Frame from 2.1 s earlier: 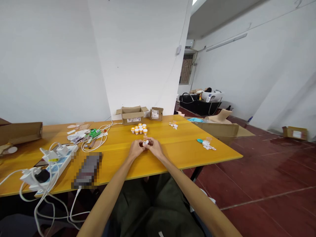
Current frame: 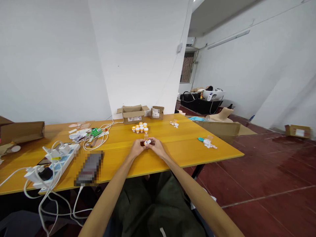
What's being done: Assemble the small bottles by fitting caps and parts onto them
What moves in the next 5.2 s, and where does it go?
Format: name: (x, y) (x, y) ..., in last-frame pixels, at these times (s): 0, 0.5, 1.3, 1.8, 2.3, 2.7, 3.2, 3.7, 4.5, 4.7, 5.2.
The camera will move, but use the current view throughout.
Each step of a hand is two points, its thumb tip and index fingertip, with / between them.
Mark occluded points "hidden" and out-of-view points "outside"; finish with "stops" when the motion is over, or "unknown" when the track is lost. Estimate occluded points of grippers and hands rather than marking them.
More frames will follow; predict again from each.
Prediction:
left hand: (149, 147)/(149, 144) (147, 146)/(148, 144) (147, 146)/(148, 143) (148, 146)/(148, 143) (148, 146)/(149, 141) (148, 145)/(149, 143) (147, 146)/(147, 142) (146, 143)/(143, 140) (147, 145)/(143, 142) (147, 145)/(144, 142) (149, 144)/(147, 141)
right hand: (145, 145)/(145, 141) (144, 144)/(145, 141) (144, 143)/(145, 141) (144, 144)/(145, 140) (144, 143)/(145, 140) (144, 143)/(145, 141) (143, 143)/(145, 141) (150, 140)/(145, 133) (147, 140)/(147, 137) (146, 141)/(145, 138) (146, 142)/(146, 139)

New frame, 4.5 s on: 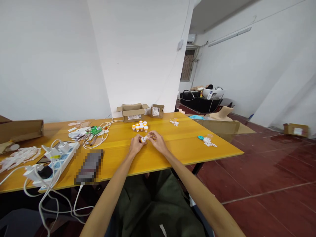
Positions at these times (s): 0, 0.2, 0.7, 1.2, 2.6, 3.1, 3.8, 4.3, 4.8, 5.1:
right hand: (147, 138)/(147, 135) (146, 140)/(145, 137) (146, 140)/(146, 138) (147, 140)/(148, 138) (147, 139)/(147, 139) (147, 140)/(146, 138) (146, 141)/(146, 140) (146, 142)/(146, 139) (145, 142)/(145, 137) (146, 140)/(146, 142)

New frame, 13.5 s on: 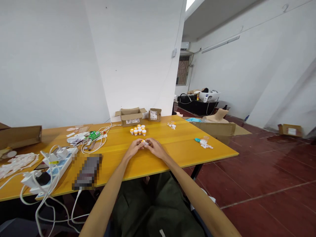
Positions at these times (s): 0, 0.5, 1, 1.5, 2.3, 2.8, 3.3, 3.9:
small white bottle: (145, 143) (144, 144) (144, 144) (144, 144) (154, 137) (152, 130) (149, 127) (146, 125)
left hand: (146, 142)/(146, 144) (147, 144)/(147, 144) (147, 146)/(146, 145) (145, 146)/(146, 144) (146, 146)/(145, 144) (145, 147)/(144, 146) (145, 148)/(145, 147) (144, 149)/(145, 148)
right hand: (144, 146)/(142, 143) (144, 148)/(139, 141) (144, 148)/(140, 143) (144, 148)/(140, 142) (152, 140)/(151, 136) (150, 133)/(150, 129) (148, 131)/(147, 126) (146, 131)/(143, 125)

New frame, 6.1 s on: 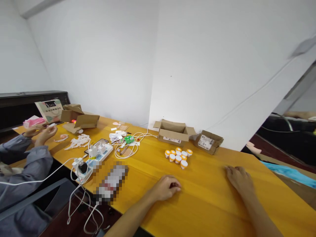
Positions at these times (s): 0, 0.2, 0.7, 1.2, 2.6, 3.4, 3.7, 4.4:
bunch of small white and orange parts: hidden hidden (225, 178) (207, 186) (198, 193) (198, 193) (198, 193) hidden
round white cap: hidden hidden hidden hidden (207, 198) (204, 195) (200, 188) (184, 182)
left hand: (179, 189)/(182, 190) (179, 189)/(182, 190) (179, 185)/(182, 188) (176, 182)/(178, 183) (186, 197)/(195, 193) (182, 189)/(184, 192) (181, 190)/(183, 193) (183, 187)/(184, 183)

